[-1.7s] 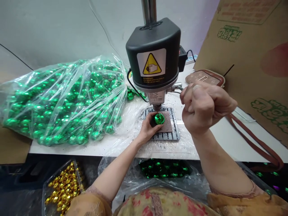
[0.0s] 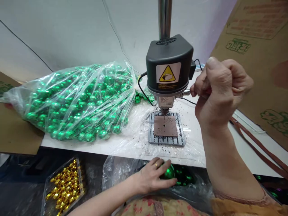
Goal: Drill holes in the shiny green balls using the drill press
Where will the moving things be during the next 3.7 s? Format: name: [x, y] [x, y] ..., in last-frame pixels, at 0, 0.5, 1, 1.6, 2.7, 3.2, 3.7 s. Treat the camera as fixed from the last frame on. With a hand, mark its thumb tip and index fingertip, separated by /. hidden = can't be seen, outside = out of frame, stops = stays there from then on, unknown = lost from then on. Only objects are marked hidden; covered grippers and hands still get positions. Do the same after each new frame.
shiny green ball: hidden hidden hidden [157, 122] [165, 122] stops
left hand: [165, 180]/[177, 180] [149, 102]/[150, 100] unknown
right hand: [208, 61]/[212, 89] [209, 64]/[208, 90] [209, 63]/[206, 91] [209, 63]/[208, 92] [213, 58]/[211, 94] [206, 90]/[206, 113] [201, 100]/[207, 120]

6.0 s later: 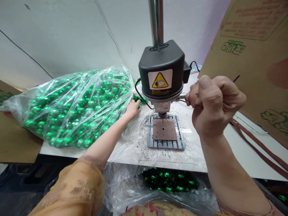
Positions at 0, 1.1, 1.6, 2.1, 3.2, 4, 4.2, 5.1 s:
shiny green ball: hidden hidden hidden hidden hidden hidden [138, 106] [155, 123]
right hand: [198, 81]/[203, 106] [203, 82]/[205, 106] [201, 74]/[203, 101] [198, 97]/[204, 119] [189, 115]/[201, 131] [199, 71]/[204, 101] [200, 73]/[204, 102] [201, 84]/[197, 101]

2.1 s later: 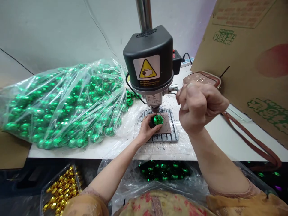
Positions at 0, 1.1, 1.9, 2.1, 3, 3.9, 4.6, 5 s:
shiny green ball: hidden hidden hidden [131, 101] [149, 118] [157, 120] stops
left hand: [162, 124]/[157, 114] [162, 124]/[157, 115] [154, 143]/[155, 135] [136, 109]/[138, 106] [151, 120]/[148, 113] [161, 124]/[156, 116] stops
right hand: [187, 86]/[195, 110] [179, 107]/[192, 122] [188, 57]/[193, 91] [188, 58]/[193, 92] [190, 72]/[187, 92] [187, 52]/[197, 88] [188, 84]/[195, 111] [185, 94]/[194, 116]

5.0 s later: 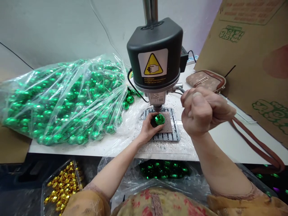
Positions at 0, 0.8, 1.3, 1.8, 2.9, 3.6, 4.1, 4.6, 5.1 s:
shiny green ball: [159, 119] [160, 119] [171, 171] hidden hidden hidden hidden hidden hidden
shiny green ball: hidden hidden hidden [129, 96] [156, 117] [159, 119] stops
left hand: [164, 124]/[159, 114] [164, 124]/[158, 114] [176, 186]/[174, 171] [132, 101]/[136, 99] [158, 120]/[155, 111] [163, 124]/[158, 114] stops
right hand: [193, 92]/[199, 116] [190, 95]/[197, 117] [199, 52]/[205, 89] [201, 55]/[203, 89] [204, 63]/[190, 86] [200, 53]/[203, 91] [195, 89]/[201, 112] [189, 100]/[200, 118] [186, 106]/[197, 122]

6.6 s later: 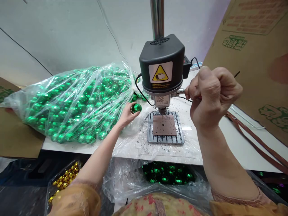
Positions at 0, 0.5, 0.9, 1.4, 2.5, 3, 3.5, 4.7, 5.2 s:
shiny green ball: [136, 108] [157, 121] [162, 121] [164, 122] [164, 121] [164, 121] [162, 130] hidden hidden
shiny green ball: hidden hidden hidden hidden hidden hidden hidden [136, 94] [142, 109]
left hand: [141, 111]/[137, 104] [158, 123]/[157, 114] [165, 126]/[161, 115] [167, 126]/[163, 115] [168, 126]/[164, 116] [168, 126]/[163, 116] [168, 137]/[161, 126] [142, 96]/[140, 91] [138, 104]/[140, 104]
right hand: [200, 70]/[203, 97] [201, 71]/[202, 97] [202, 71]/[203, 97] [200, 73]/[203, 99] [194, 97]/[202, 118] [189, 108]/[200, 123] [195, 60]/[206, 88] [199, 64]/[205, 92] [202, 66]/[203, 96]

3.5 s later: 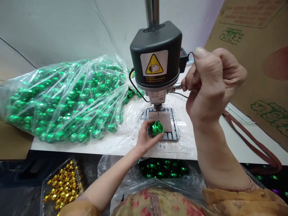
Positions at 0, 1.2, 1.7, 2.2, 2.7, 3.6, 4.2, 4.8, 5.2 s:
drill press feed lever: [180, 86] [179, 83] [181, 86] [184, 90] [188, 89] [183, 89] stops
shiny green ball: hidden [130, 91] [137, 106] [152, 116] [157, 117] [159, 119] [159, 119] [159, 118] [169, 168]
left hand: [163, 134]/[156, 123] [138, 92]/[135, 87] [133, 101]/[135, 100] [154, 117]/[147, 113] [161, 121]/[156, 112] [164, 124]/[158, 114] [164, 124]/[158, 114] [164, 123]/[156, 114] [173, 183]/[176, 170]
right hand: [193, 50]/[204, 82] [197, 54]/[202, 88] [200, 55]/[200, 91] [203, 61]/[198, 91] [202, 63]/[195, 96] [197, 85]/[196, 108] [190, 96]/[195, 114] [194, 58]/[198, 94] [202, 44]/[203, 86]

